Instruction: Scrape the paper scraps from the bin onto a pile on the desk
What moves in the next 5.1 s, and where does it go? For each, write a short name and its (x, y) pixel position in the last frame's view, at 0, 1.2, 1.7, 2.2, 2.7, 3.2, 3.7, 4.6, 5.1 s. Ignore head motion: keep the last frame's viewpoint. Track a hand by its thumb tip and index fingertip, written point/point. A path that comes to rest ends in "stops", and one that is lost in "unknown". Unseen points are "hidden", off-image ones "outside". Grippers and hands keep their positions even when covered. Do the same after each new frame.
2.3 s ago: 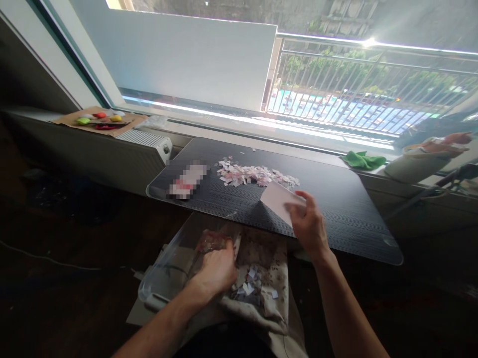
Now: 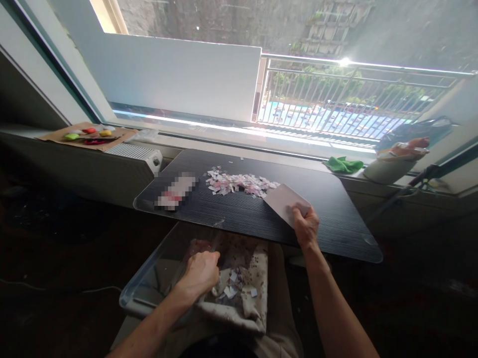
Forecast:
white plastic scraper: (285, 203) (286, 203) (285, 203) (285, 203) (285, 204) (286, 203) (286, 200) (273, 206) (274, 208)
right hand: (294, 206)/(297, 205) (293, 206)/(296, 207) (293, 206)/(296, 208) (294, 205)/(296, 207) (294, 206)/(295, 207) (293, 205)/(295, 206) (293, 200)/(293, 199) (284, 206)/(282, 204) (282, 208)/(281, 206)

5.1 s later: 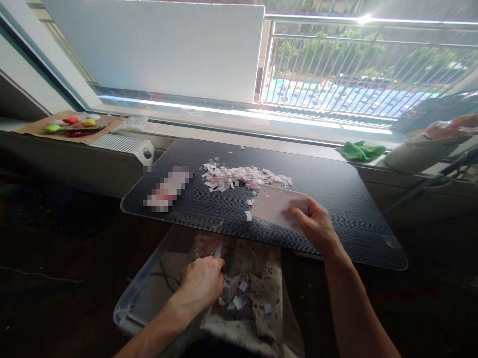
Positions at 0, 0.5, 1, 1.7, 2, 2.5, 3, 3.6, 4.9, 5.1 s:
white plastic scraper: (279, 207) (279, 212) (273, 227) (276, 200) (287, 202) (294, 260) (289, 272) (287, 276) (306, 231) (288, 198)
clear plastic bin: (168, 282) (164, 284) (165, 285) (171, 284) (175, 287) (191, 292) (188, 300) (201, 305) (211, 285) (211, 285)
left hand: (216, 273)/(219, 276) (216, 272)/(220, 275) (214, 271)/(218, 275) (220, 273)/(223, 275) (225, 274)/(227, 275) (243, 279)/(242, 277) (237, 297)/(233, 255) (250, 293)/(246, 251) (238, 211)/(243, 208) (241, 214)/(248, 209)
right hand: (288, 208)/(286, 204) (292, 212)/(290, 208) (286, 228)/(284, 225) (286, 202)/(287, 201) (297, 208)/(298, 203) (310, 267)/(306, 265) (301, 284)/(298, 268) (297, 273)/(295, 279) (313, 237)/(310, 231) (295, 203)/(292, 200)

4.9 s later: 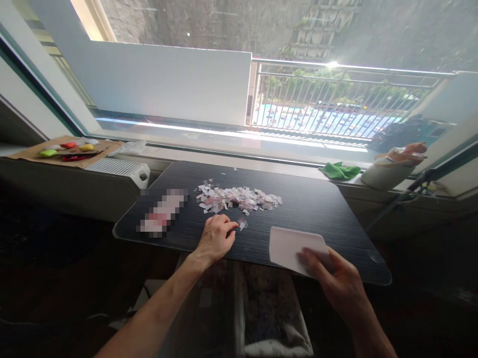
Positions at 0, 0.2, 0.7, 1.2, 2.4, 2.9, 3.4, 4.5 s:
white plastic scraper: (297, 250) (278, 218) (268, 219) (268, 228) (292, 246) (290, 237) stops
left hand: (232, 231)/(237, 228) (235, 235)/(242, 229) (235, 239)/(242, 230) (229, 239)/(233, 236) (240, 253)/(247, 247) (256, 272)/(266, 261) (261, 269)/(264, 270) (219, 237)/(224, 231)
right hand: (303, 255)/(300, 249) (284, 222)/(282, 220) (277, 221)/(275, 218) (274, 230)/(273, 225) (304, 245)/(301, 241) (302, 237)/(299, 234) stops

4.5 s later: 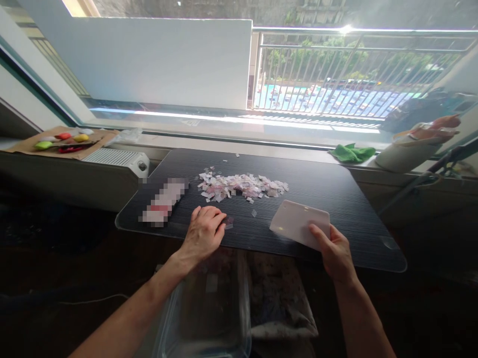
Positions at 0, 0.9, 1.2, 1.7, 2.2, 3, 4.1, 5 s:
white plastic scraper: (300, 224) (300, 224) (300, 224) (289, 215) (268, 215) (256, 227) (244, 229) (250, 227)
left hand: (223, 226)/(228, 219) (215, 246)/(223, 240) (211, 252)/(218, 249) (204, 251)/(211, 247) (201, 209)/(207, 205) (211, 228)/(215, 231) (202, 207)/(208, 209) (200, 206)/(208, 208)
right hand: (311, 226)/(308, 221) (311, 226)/(309, 222) (311, 226)/(309, 222) (297, 220)/(299, 216) (276, 220)/(278, 216) (265, 232)/(266, 227) (256, 230)/(255, 226) (258, 231)/(259, 227)

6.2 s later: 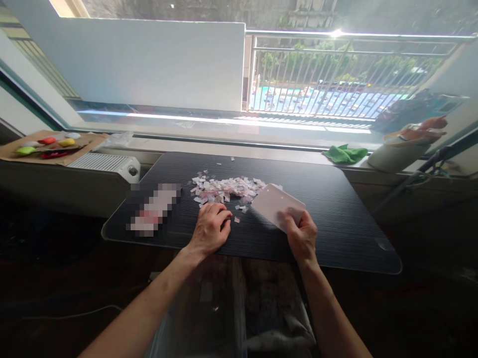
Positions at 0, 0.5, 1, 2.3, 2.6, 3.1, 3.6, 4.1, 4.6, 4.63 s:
white plastic scraper: (277, 207) (274, 208) (275, 207) (266, 215) (267, 215) (249, 208) (251, 212) (286, 215) (279, 218) (277, 220)
left hand: (231, 220)/(235, 214) (233, 224)/(237, 214) (240, 226)/(242, 210) (229, 230)/(234, 226) (229, 230)/(234, 227) (216, 220)/(220, 218) (216, 220)/(220, 218) (229, 233)/(235, 226) (236, 245)/(242, 237) (236, 245)/(242, 237)
right hand: (285, 213)/(287, 211) (283, 215)/(285, 212) (283, 214)/(285, 211) (277, 220)/(277, 217) (279, 220)/(280, 216) (260, 214)/(261, 212) (262, 214)/(263, 213) (295, 221)/(297, 215) (290, 222)/(292, 215) (289, 222)/(290, 216)

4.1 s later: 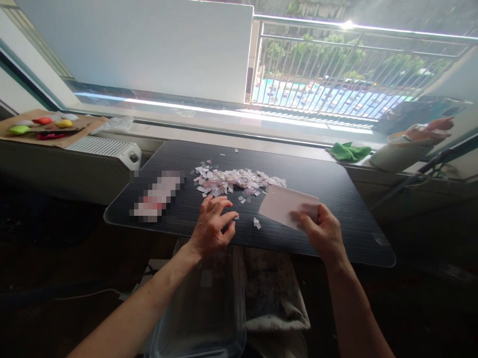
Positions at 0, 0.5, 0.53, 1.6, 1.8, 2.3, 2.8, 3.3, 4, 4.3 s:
white plastic scraper: (288, 208) (281, 210) (280, 212) (286, 226) (277, 226) (265, 210) (258, 217) (252, 223) (270, 197) (269, 197)
left hand: (232, 222)/(238, 217) (238, 234)/(244, 227) (239, 235)/(244, 227) (238, 234)/(242, 225) (235, 232)/(241, 224) (210, 210)/(215, 208) (206, 208)/(211, 207) (207, 209)/(212, 207) (211, 212)/(215, 208) (212, 212)/(215, 208)
right hand: (297, 213)/(299, 208) (292, 214)/(294, 208) (291, 215)/(292, 209) (297, 228)/(295, 221) (291, 225)/(289, 218) (274, 212)/(276, 207) (266, 219)/(268, 214) (263, 224)/(264, 219) (279, 204)/(283, 201) (277, 204)/(280, 200)

